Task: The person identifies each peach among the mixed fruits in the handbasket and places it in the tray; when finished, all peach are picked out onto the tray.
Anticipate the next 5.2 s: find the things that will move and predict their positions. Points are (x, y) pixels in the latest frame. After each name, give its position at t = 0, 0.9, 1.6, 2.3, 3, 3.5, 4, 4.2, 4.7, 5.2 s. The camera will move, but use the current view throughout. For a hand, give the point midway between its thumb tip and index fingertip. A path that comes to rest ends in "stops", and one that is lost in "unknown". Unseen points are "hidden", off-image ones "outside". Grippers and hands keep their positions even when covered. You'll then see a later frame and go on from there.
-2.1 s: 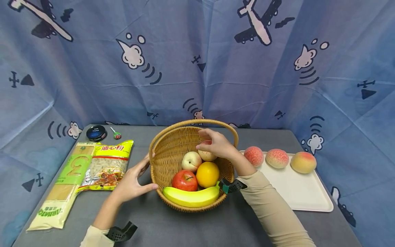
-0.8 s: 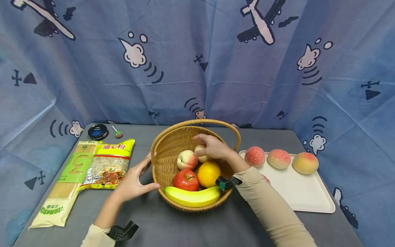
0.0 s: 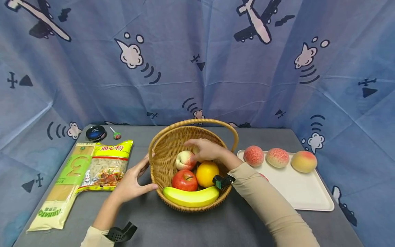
pale peach with pink blush: (186, 161) (185, 162) (183, 153) (190, 144) (204, 155) (245, 163) (283, 176) (289, 182) (287, 189) (284, 187)
right hand: (193, 153) (192, 158) (191, 150) (192, 141) (206, 153) (248, 160) (286, 169) (291, 175) (289, 181) (288, 179)

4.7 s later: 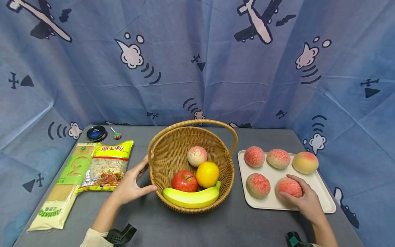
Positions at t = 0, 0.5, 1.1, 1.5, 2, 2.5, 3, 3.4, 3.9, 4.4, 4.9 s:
red-speckled cream peach: (197, 156) (197, 156) (197, 156) (197, 156) (197, 156) (197, 156) (197, 156) (196, 157) (195, 156) (189, 163) (189, 163)
right hand: (290, 182) (288, 180) (295, 178) (289, 173) (247, 171) (210, 147) (196, 136) (198, 142) (199, 146) (195, 152) (194, 160)

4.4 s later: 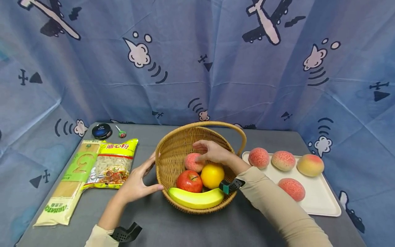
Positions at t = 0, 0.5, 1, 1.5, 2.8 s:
red-speckled cream peach: (194, 163) (194, 163) (194, 162) (191, 156) (307, 173)
right hand: (200, 152) (200, 160) (200, 160) (199, 154) (315, 173)

